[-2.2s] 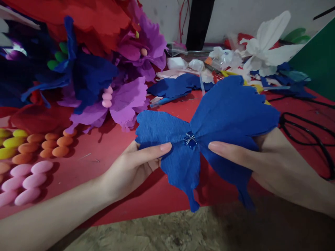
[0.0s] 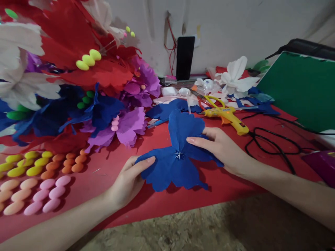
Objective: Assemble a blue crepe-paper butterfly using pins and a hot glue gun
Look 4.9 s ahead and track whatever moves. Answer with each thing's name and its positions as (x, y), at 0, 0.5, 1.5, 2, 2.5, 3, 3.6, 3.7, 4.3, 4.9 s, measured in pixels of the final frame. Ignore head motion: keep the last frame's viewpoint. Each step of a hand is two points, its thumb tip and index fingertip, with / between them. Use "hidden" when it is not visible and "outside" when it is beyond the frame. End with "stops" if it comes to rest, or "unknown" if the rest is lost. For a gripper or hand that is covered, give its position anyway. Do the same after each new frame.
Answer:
blue crepe-paper butterfly: (178, 154) (179, 155) (179, 155) (180, 158) (180, 162) (177, 167) (176, 168) (177, 168) (175, 165) (174, 165)
left hand: (163, 159)/(159, 170) (163, 160)/(157, 170) (160, 162)/(151, 180) (161, 163)/(153, 182) (164, 171)/(170, 175) (174, 169)/(166, 184) (173, 172)/(171, 186) (173, 171)/(172, 185) (172, 169)/(165, 181) (172, 168)/(166, 180)
right hand: (181, 145)/(185, 144) (181, 144)/(185, 143) (181, 141)/(180, 143) (181, 141)/(182, 146) (180, 146)/(182, 150) (180, 150)/(183, 157) (178, 150)/(188, 159) (179, 150)/(188, 158) (179, 158)/(186, 161) (179, 160)/(184, 162)

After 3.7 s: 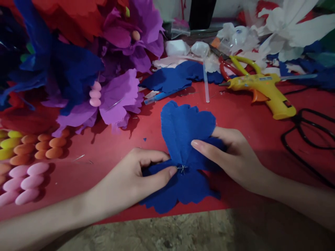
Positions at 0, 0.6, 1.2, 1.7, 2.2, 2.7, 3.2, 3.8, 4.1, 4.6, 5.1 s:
blue crepe-paper butterfly: (183, 167) (180, 163) (179, 162) (178, 164) (178, 164) (179, 163) (179, 161) (182, 157) (180, 157) (178, 156) (176, 156)
left hand: (178, 171)/(174, 187) (176, 169)/(166, 184) (175, 168)/(166, 182) (175, 170)/(171, 190) (172, 172)/(171, 190) (172, 169)/(174, 181) (169, 167)/(168, 184) (157, 137)/(154, 148) (150, 131)/(142, 158) (166, 156)/(160, 155) (162, 155)/(157, 158)
right hand: (188, 141)/(202, 154) (188, 154)/(198, 158) (186, 155)/(195, 158) (187, 159)/(197, 166) (186, 159)/(197, 166) (187, 156)/(196, 161) (185, 154)/(196, 158) (188, 147)/(209, 154) (187, 148)/(209, 155) (183, 148)/(208, 162) (261, 51)/(251, 70)

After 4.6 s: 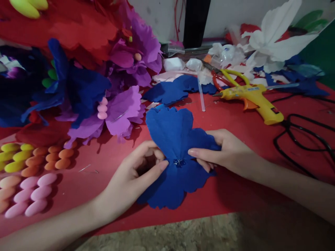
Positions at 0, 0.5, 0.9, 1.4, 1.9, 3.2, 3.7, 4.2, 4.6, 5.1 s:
blue crepe-paper butterfly: (179, 162) (177, 162) (177, 162) (175, 161) (172, 159) (171, 159) (169, 158) (155, 141) (156, 143) (157, 147)
left hand: (168, 162)/(163, 161) (164, 162)/(160, 165) (164, 162)/(160, 165) (165, 160)/(160, 163) (162, 158)/(154, 162) (158, 160)/(151, 164) (157, 158)/(150, 159) (145, 149)/(140, 151) (148, 149)/(145, 148) (150, 152)/(148, 144)
right hand: (183, 155)/(206, 167) (240, 73)/(234, 87) (277, 27)/(266, 52) (209, 111)/(188, 88) (217, 91)/(233, 113) (223, 92)/(217, 88) unknown

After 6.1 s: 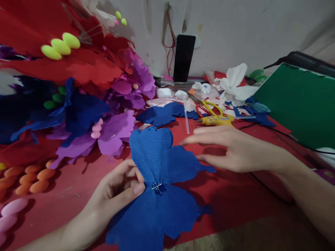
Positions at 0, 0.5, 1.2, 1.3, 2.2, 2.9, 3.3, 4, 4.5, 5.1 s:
right hand: (192, 151)/(187, 153) (201, 117)/(214, 132) (200, 102)/(211, 121) (197, 110)/(197, 115) (193, 125)/(196, 111) (196, 129)/(195, 110) (193, 126)/(193, 112) (209, 115)/(207, 110) (212, 119)/(213, 116) (202, 136)/(225, 119)

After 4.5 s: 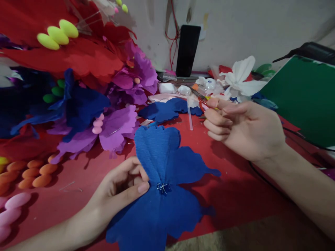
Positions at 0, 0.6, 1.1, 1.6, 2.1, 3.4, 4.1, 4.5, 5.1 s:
blue crepe-paper butterfly: (163, 188) (163, 188) (163, 188) (163, 188) (163, 188) (165, 176) stops
left hand: (150, 185)/(145, 184) (151, 186)/(146, 185) (152, 184)/(147, 183) (150, 185)/(145, 184) (152, 182)/(147, 182) (143, 164)/(141, 171) (204, 151)/(206, 162) (197, 148)/(203, 160) (167, 124)/(180, 131)
right hand: (220, 114)/(221, 110) (208, 131)/(234, 114) (223, 136)/(235, 115) (217, 124)/(231, 115) (209, 123)/(226, 118) (197, 115)/(214, 125) (203, 120)/(211, 134) (203, 118)/(215, 133) (183, 151)/(193, 149)

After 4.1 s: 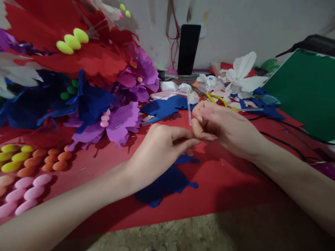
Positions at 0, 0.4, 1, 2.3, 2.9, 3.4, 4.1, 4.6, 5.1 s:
blue crepe-paper butterfly: (164, 177) (164, 177) (164, 177) (189, 151) (183, 125) (192, 90) (173, 137) (182, 147) (181, 153)
left hand: (197, 140)/(199, 150) (189, 136)/(194, 146) (165, 117)/(176, 123) (158, 130)/(149, 139) (161, 133)/(167, 131) (153, 137)/(151, 134) (156, 138)/(155, 146) (159, 144)/(168, 165) (174, 171)/(173, 165)
right hand: (194, 110)/(202, 124) (195, 109)/(205, 122) (182, 143)/(190, 142) (205, 136)/(209, 135) (207, 113)/(210, 113) (215, 93)/(224, 96) (194, 141)/(199, 131) (185, 144)/(191, 143) (183, 150)/(188, 144)

